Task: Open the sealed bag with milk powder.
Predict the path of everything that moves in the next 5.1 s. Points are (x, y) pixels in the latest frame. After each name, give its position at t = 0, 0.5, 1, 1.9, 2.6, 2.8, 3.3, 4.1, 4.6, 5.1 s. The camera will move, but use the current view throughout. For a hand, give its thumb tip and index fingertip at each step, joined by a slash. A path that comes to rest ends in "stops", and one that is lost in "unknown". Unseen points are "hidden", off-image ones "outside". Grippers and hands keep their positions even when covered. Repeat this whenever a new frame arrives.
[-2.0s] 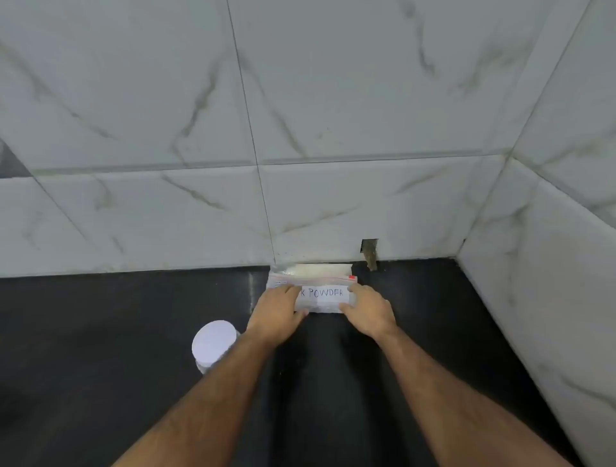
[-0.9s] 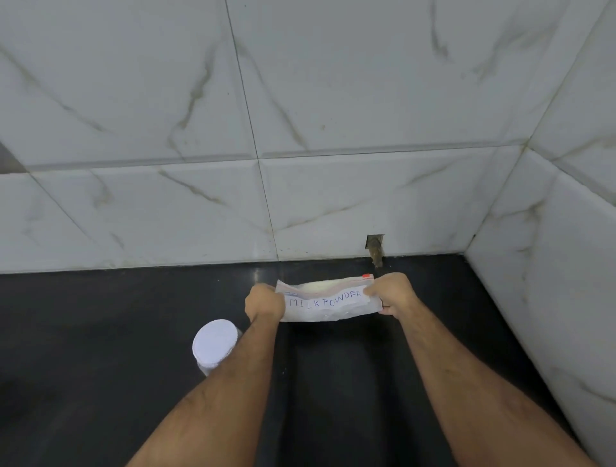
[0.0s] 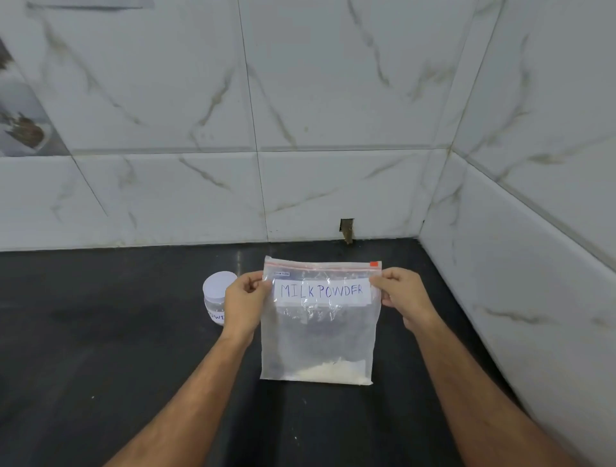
clear zip bag labeled milk powder: (320, 323) (319, 322) (331, 323) (325, 320) (330, 309) (331, 307) (332, 302) (334, 300) stops
left hand: (268, 283)/(270, 276) (266, 272)/(257, 262) (368, 263)/(368, 252) (347, 256)/(346, 263) (303, 251)/(302, 256) (290, 249)/(289, 254) (280, 245)/(279, 252) (286, 233)/(278, 239) (312, 247)/(314, 255) (306, 255)/(313, 255)
right hand: (372, 279)/(369, 281) (373, 271)/(373, 273) (374, 269)/(372, 274) (380, 264)/(377, 267) (390, 261)/(387, 263) (393, 259)/(389, 261) (392, 255)/(391, 257) (334, 249)/(333, 254) (329, 248)/(326, 255) (327, 256)/(331, 260)

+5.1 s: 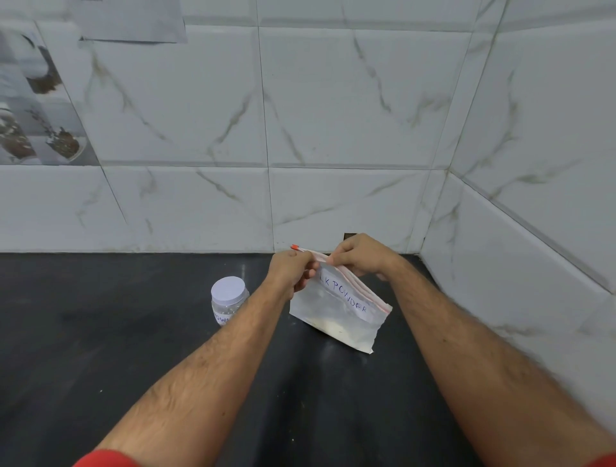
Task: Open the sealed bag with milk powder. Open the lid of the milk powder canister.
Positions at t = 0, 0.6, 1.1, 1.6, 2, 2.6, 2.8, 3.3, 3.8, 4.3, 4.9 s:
clear zip bag labeled milk powder: (339, 304) (338, 304) (343, 287) (347, 301) (359, 315) (363, 325) (356, 322) stops
small clear labeled canister: (227, 309) (227, 309) (227, 309) (227, 309) (227, 309) (227, 309) (227, 309) (227, 309) (223, 315) (227, 331) (219, 324)
round white canister lid: (228, 289) (228, 289) (228, 289) (228, 289) (228, 289) (228, 289) (228, 289) (228, 289) (221, 294) (225, 304) (212, 287)
left hand: (309, 261)/(316, 261) (302, 261)/(306, 265) (303, 257)/(302, 267) (336, 233)/(335, 243) (343, 285)/(338, 290) (337, 307)/(334, 295) (304, 295)/(303, 283) (200, 307)/(194, 285) (203, 323)/(209, 299) (217, 316)/(219, 306) (228, 287)/(229, 269)
right hand: (329, 263)/(333, 267) (356, 273)/(356, 273) (376, 241)/(367, 244) (377, 271)/(379, 267) (402, 290)/(400, 291) (375, 293)/(374, 294) (328, 293)/(328, 288) (241, 322)/(255, 289) (228, 332)/(241, 302) (219, 343)/(247, 310) (206, 341)/(229, 311)

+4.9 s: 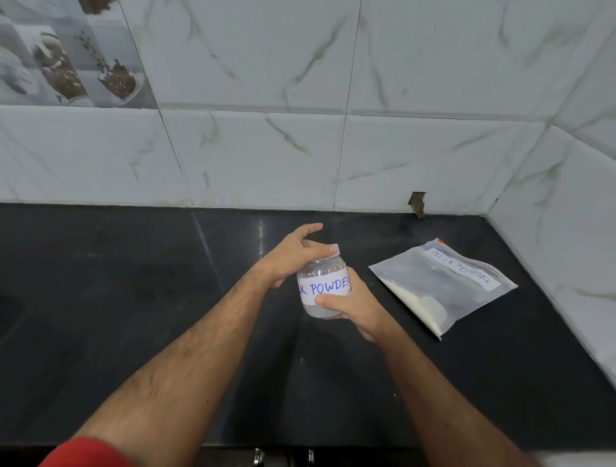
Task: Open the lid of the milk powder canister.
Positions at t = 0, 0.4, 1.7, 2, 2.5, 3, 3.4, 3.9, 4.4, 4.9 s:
small clear labeled canister: (323, 287) (331, 275) (324, 273) (329, 276) (328, 270) (321, 277) (313, 283) (298, 288) (289, 285) (290, 282)
round white canister lid: (321, 249) (325, 243) (321, 241) (327, 245) (310, 247) (258, 283) (248, 295) (255, 299) (246, 298) (246, 298)
left hand: (336, 250)/(326, 230) (344, 239)/(320, 230) (344, 242)/(327, 216) (336, 261)/(334, 234) (326, 231)/(314, 245) (255, 288)/(254, 286) (246, 300)/(233, 296) (253, 290)/(253, 280) (267, 295)/(272, 274) (266, 306)/(267, 296)
right hand: (312, 303)/(323, 273) (311, 292)/(339, 258) (306, 301)/(333, 257) (310, 297)/(340, 257) (305, 301)/(332, 267) (308, 305)/(327, 272) (300, 314)/(320, 277) (285, 319)/(304, 283) (285, 315)/(301, 276) (317, 315)/(325, 275)

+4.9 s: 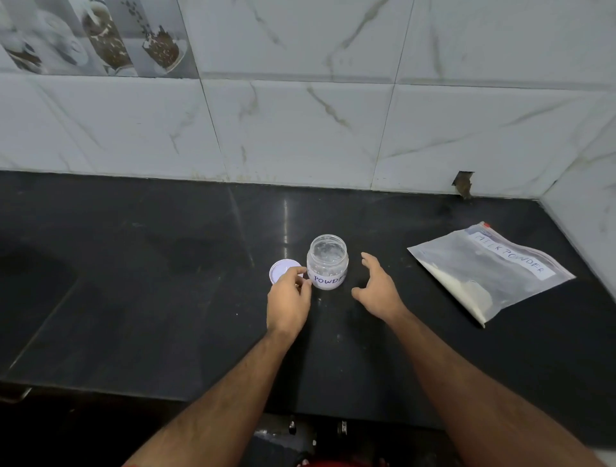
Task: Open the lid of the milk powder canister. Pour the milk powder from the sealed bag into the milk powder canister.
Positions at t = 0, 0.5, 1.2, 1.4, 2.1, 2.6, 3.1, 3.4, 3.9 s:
clear zip bag labeled milk powder: (488, 271) (488, 271) (475, 275) (478, 277) (505, 264) (490, 259) (516, 232) (496, 238) (497, 241)
left hand: (305, 281)/(306, 271) (403, 282)/(404, 273) (494, 251)/(486, 246) (498, 249)/(494, 248) (530, 201)/(525, 216) (519, 201)/(514, 209) (500, 207)/(488, 206) (475, 219)/(481, 216) (535, 260)/(512, 209)
right hand: (354, 293)/(364, 254) (438, 278)/(442, 264) (551, 259)/(547, 250) (546, 258)/(545, 261) (540, 219)/(535, 223) (535, 216)/(541, 217) (541, 196)/(553, 198) (538, 203)/(526, 205) (528, 203)/(510, 200)

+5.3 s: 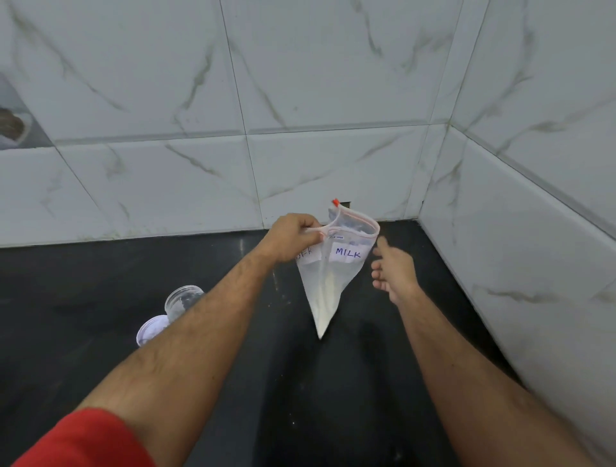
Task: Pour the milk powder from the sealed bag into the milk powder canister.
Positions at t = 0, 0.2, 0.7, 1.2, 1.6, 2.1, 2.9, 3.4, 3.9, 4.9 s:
clear zip bag labeled milk powder: (332, 265) (334, 243) (309, 201) (305, 194) (295, 214) (287, 221) (284, 213) (305, 209) (291, 178) (208, 225)
left hand: (319, 238)/(317, 242) (317, 212)/(315, 215) (255, 180)/(254, 183) (245, 190)/(247, 193) (242, 197)/(246, 192) (251, 182)/(251, 183) (238, 233)/(233, 228) (260, 176)/(254, 193) (256, 139)/(252, 150) (150, 249)/(153, 243)
right hand: (380, 241)/(370, 255) (362, 263)/(361, 268) (354, 203)/(339, 207) (360, 176)/(343, 184) (348, 178)/(337, 184) (326, 227)/(317, 233) (339, 177)/(336, 200) (355, 203)/(347, 209) (274, 264)/(271, 268) (283, 218)/(264, 209)

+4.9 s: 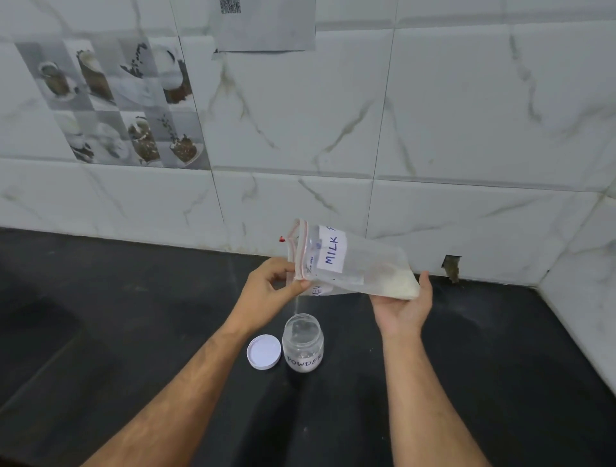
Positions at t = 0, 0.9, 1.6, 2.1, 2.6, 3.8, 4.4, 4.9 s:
clear zip bag labeled milk powder: (349, 264) (344, 279) (338, 285) (330, 284) (324, 286) (314, 282) stops
left hand: (310, 281)/(308, 274) (296, 292)/(301, 284) (298, 311)/(288, 288) (298, 312)/(290, 325) (296, 324)/(298, 313) (296, 326)/(296, 316) (296, 330)/(297, 322) (290, 327)/(291, 305)
right hand: (418, 269)/(393, 255) (402, 270)/(395, 267) (391, 265)/(388, 264) (380, 258)/(379, 258) (371, 253)/(369, 255) (370, 222)/(349, 236) (376, 248)/(354, 248) (371, 244)/(350, 243)

